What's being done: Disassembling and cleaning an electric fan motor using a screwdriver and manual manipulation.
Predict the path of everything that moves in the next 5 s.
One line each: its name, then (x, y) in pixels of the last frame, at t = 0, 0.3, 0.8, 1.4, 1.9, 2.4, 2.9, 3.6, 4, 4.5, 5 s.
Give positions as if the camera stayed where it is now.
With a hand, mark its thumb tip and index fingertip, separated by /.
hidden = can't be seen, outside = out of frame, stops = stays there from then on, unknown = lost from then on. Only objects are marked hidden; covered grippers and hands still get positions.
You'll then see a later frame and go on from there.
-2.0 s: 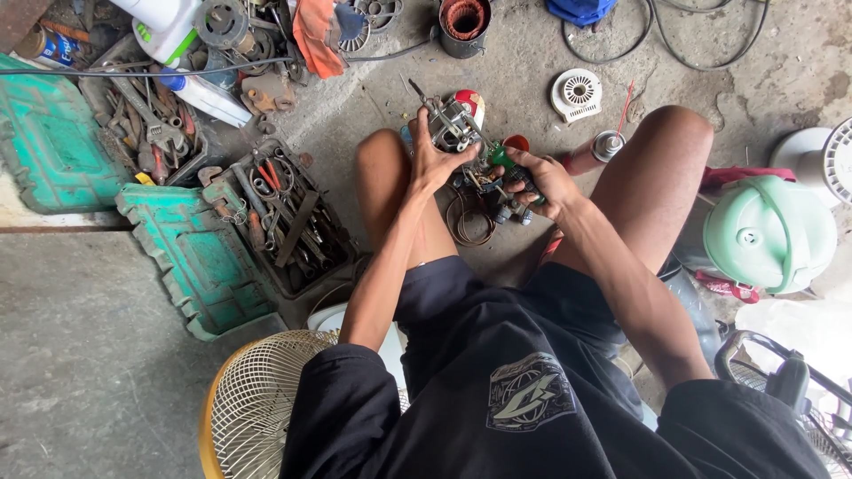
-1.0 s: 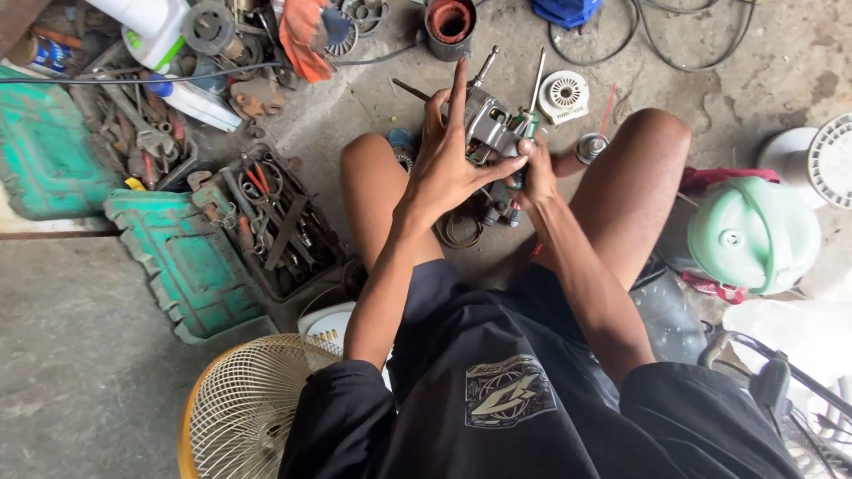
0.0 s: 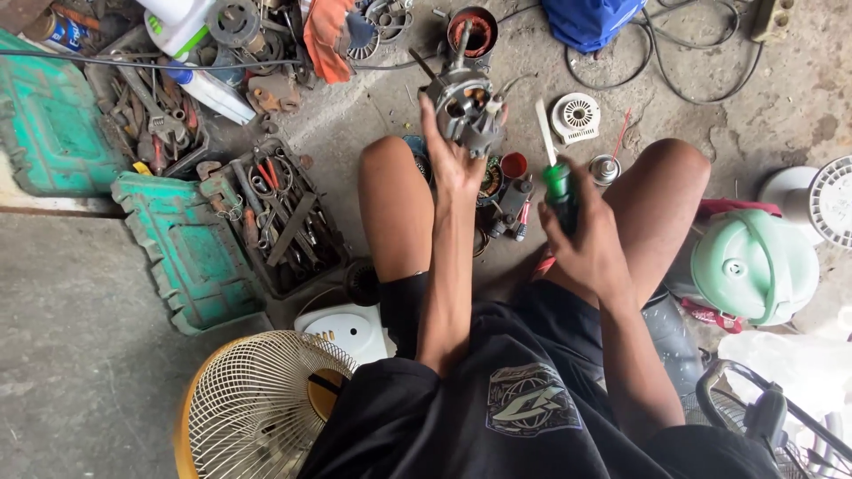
metal fan motor: (465, 112) (476, 148) (481, 157) (482, 159) (484, 158) (480, 157) (479, 158) (474, 160) (480, 157) stops
green-handled screwdriver: (555, 177) (518, 211) (518, 211) (519, 214) (522, 211) (527, 211) (528, 218) (526, 212) (529, 212) stops
left hand: (429, 86)/(437, 76) (439, 137)/(464, 132) (450, 142)/(470, 141) (455, 144)/(469, 141) (463, 144)/(469, 141) (470, 153)/(472, 148) (473, 152)/(455, 154) (465, 151)/(462, 150) (472, 151)/(458, 149) (472, 146)/(450, 147) (480, 151)/(454, 151)
right hand: (541, 210)/(561, 157) (511, 238)/(515, 194) (515, 238)/(516, 194) (518, 242)/(517, 194) (524, 238)/(519, 195) (533, 223)/(534, 211) (526, 244)/(543, 221) (538, 253)/(557, 222) (546, 228)/(561, 206) (560, 213)/(554, 207) (539, 224)/(548, 238)

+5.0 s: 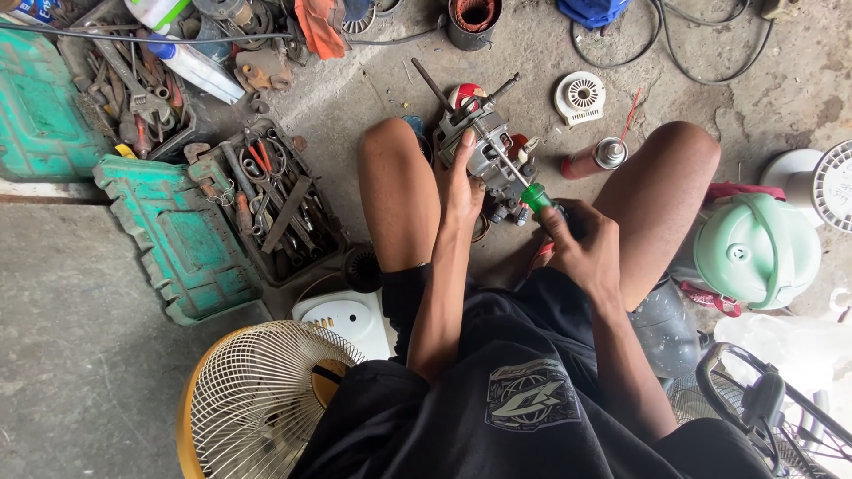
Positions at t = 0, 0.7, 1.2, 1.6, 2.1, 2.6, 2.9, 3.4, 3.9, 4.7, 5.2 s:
metal fan motor: (478, 140) (478, 140) (481, 139) (485, 139) (483, 140) (481, 143) (492, 146) (513, 150) (485, 149) stops
green-handled screwdriver: (534, 196) (532, 198) (539, 195) (540, 200) (533, 196) (561, 195) (548, 178) (575, 175) (554, 196) stops
left hand: (476, 132)/(448, 132) (477, 130)/(442, 137) (481, 129)/(436, 129) (491, 118)/(437, 122) (492, 114)/(440, 116) (472, 116)/(433, 131) (502, 118)/(443, 125) (469, 146)/(482, 107) (451, 124)/(460, 119) (465, 129)/(455, 117) (476, 135)/(460, 120)
right hand: (538, 208)/(547, 223) (556, 196)/(535, 225) (539, 206)/(549, 207) (525, 223)/(557, 195) (528, 201)/(528, 224) (522, 220)/(554, 193) (498, 202)/(538, 173) (542, 191)/(559, 174) (539, 213)/(556, 184) (554, 213)/(562, 176) (554, 212)/(563, 179)

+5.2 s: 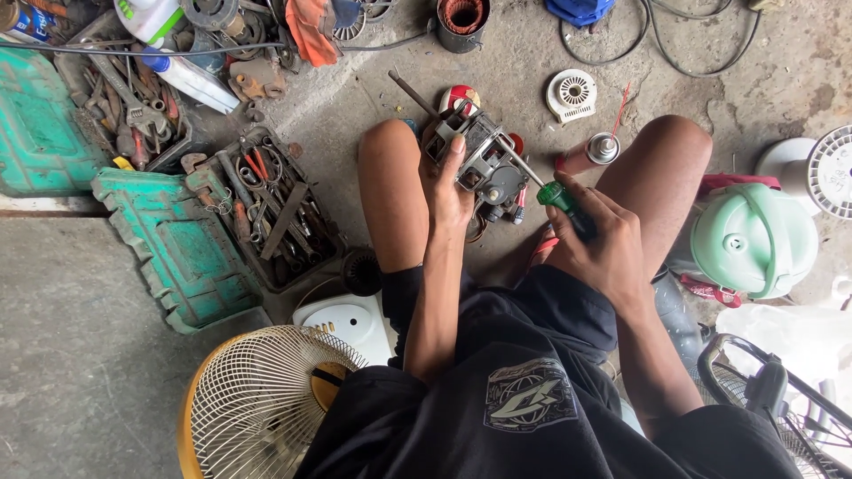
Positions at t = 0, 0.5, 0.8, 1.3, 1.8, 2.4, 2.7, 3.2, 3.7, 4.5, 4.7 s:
green-handled screwdriver: (550, 194) (548, 202) (545, 196) (514, 222) stops
left hand: (467, 136)/(452, 123) (466, 148)/(445, 116) (466, 140)/(450, 123) (450, 123)/(443, 116) (458, 125)/(440, 119) (457, 122)/(441, 118) (453, 125)/(440, 120) (453, 126)/(443, 124) (455, 128)/(444, 128) (458, 124)/(442, 122) (463, 121)/(443, 118)
right hand: (547, 210)/(555, 178) (544, 217)/(544, 201) (552, 200)/(540, 209) (510, 243)/(509, 210) (512, 241)/(511, 206) (511, 241)/(511, 205) (511, 244)/(510, 205) (511, 243)/(508, 203) (512, 241)/(509, 203) (512, 238)/(508, 208) (507, 237)/(504, 202)

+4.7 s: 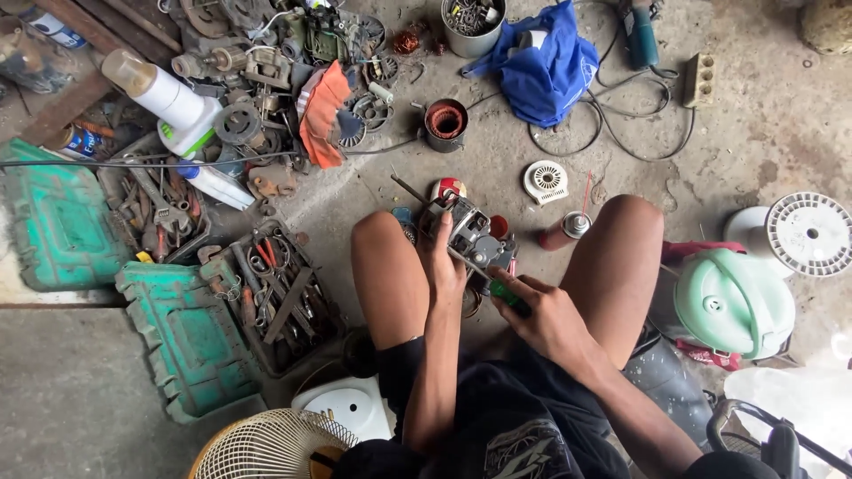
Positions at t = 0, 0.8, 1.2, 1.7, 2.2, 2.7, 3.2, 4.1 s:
metal fan motor: (465, 233) (460, 233) (460, 228) (456, 237) (459, 238) (460, 237) (448, 233) (439, 234)
green-handled screwdriver: (498, 286) (492, 285) (493, 281) (515, 289) (514, 266) (514, 260) (522, 259) (531, 262)
left hand: (450, 205)/(433, 203) (458, 213)/(436, 206) (459, 212)/(438, 207) (438, 224)/(430, 220) (425, 221)/(435, 223) (433, 219)/(436, 219) (446, 226)/(427, 212) (393, 226)/(415, 213)
right hand: (497, 303)/(491, 271) (493, 291)/(483, 273) (495, 288)/(484, 270) (513, 302)/(508, 295) (513, 284)/(509, 251) (511, 275)/(503, 240) (525, 268)/(516, 246) (529, 280)/(527, 253)

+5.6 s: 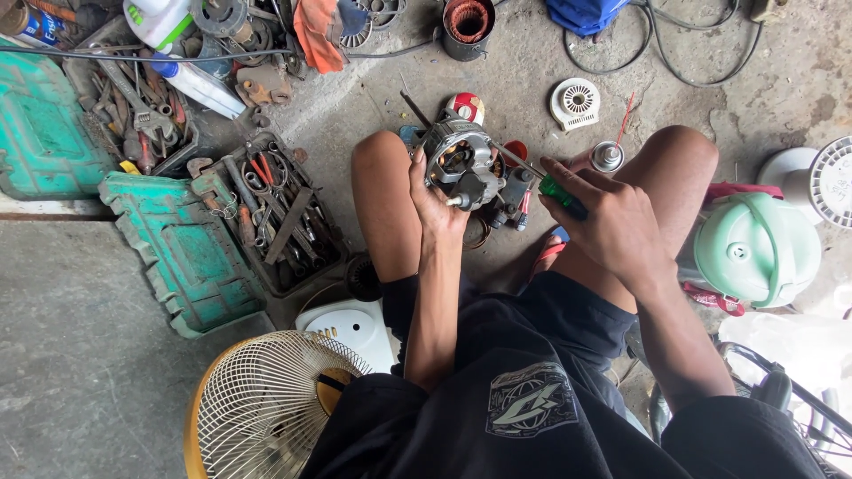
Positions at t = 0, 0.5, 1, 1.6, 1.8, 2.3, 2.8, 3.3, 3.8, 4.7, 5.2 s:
metal fan motor: (461, 161) (463, 161) (448, 161) (436, 148) (443, 149) (456, 149) (471, 154) (480, 158) (439, 130) (445, 128) (467, 145)
green-handled screwdriver: (550, 186) (549, 187) (533, 183) (543, 215) (534, 218) (528, 208) (524, 204) (525, 203) (568, 172) (533, 207) (533, 207)
left hand: (409, 140)/(443, 133) (418, 146)/(444, 148) (405, 156)/(422, 147) (396, 152)/(430, 127) (399, 145)/(430, 129) (407, 143)/(437, 133) (433, 132)/(448, 128) (448, 130)/(455, 130) (417, 107)/(432, 100) (423, 106)/(439, 96) (471, 132)/(458, 100)
right hand: (546, 203)/(540, 164) (535, 199)/(523, 165) (532, 202)/(526, 167) (544, 240)/(540, 205) (536, 238)/(531, 205) (530, 220)/(520, 193) (530, 217)/(518, 194) (521, 215)/(513, 200) (575, 183)/(587, 158) (448, 270)/(431, 260) (434, 291)/(422, 282)

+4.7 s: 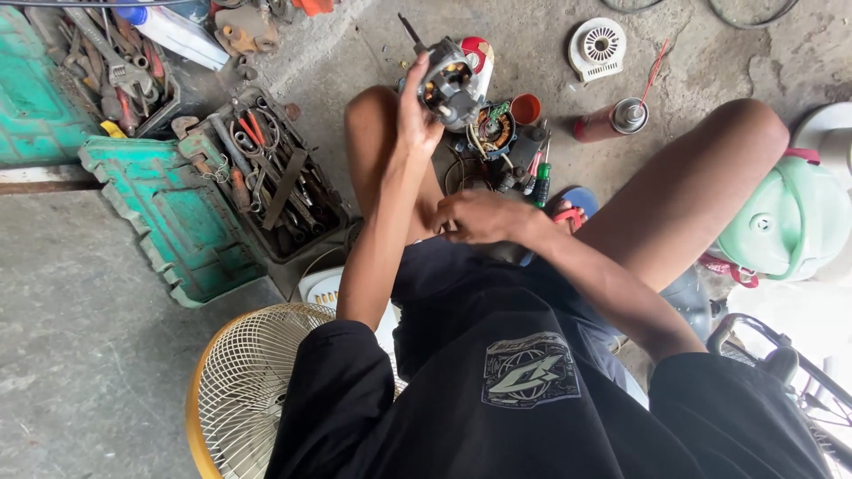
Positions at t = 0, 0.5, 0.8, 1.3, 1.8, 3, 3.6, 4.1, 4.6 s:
metal fan motor: (449, 85) (472, 105) (474, 105) (456, 85) (437, 93) (442, 97) (460, 106) (467, 105) (475, 98)
left hand: (424, 61)/(442, 49) (477, 89)/(462, 53) (481, 86)/(470, 61) (431, 62)/(457, 50) (406, 49)/(432, 48) (407, 72)/(448, 47) (421, 75)/(461, 56) (433, 70)/(474, 54) (463, 46)/(486, 50)
right hand: (452, 239)/(434, 229) (438, 260)/(425, 252) (438, 263)/(430, 255) (437, 275)/(431, 256) (427, 280)/(423, 256) (449, 237)/(442, 217) (501, 132)/(508, 91) (525, 127)/(511, 76) (537, 88)/(539, 68)

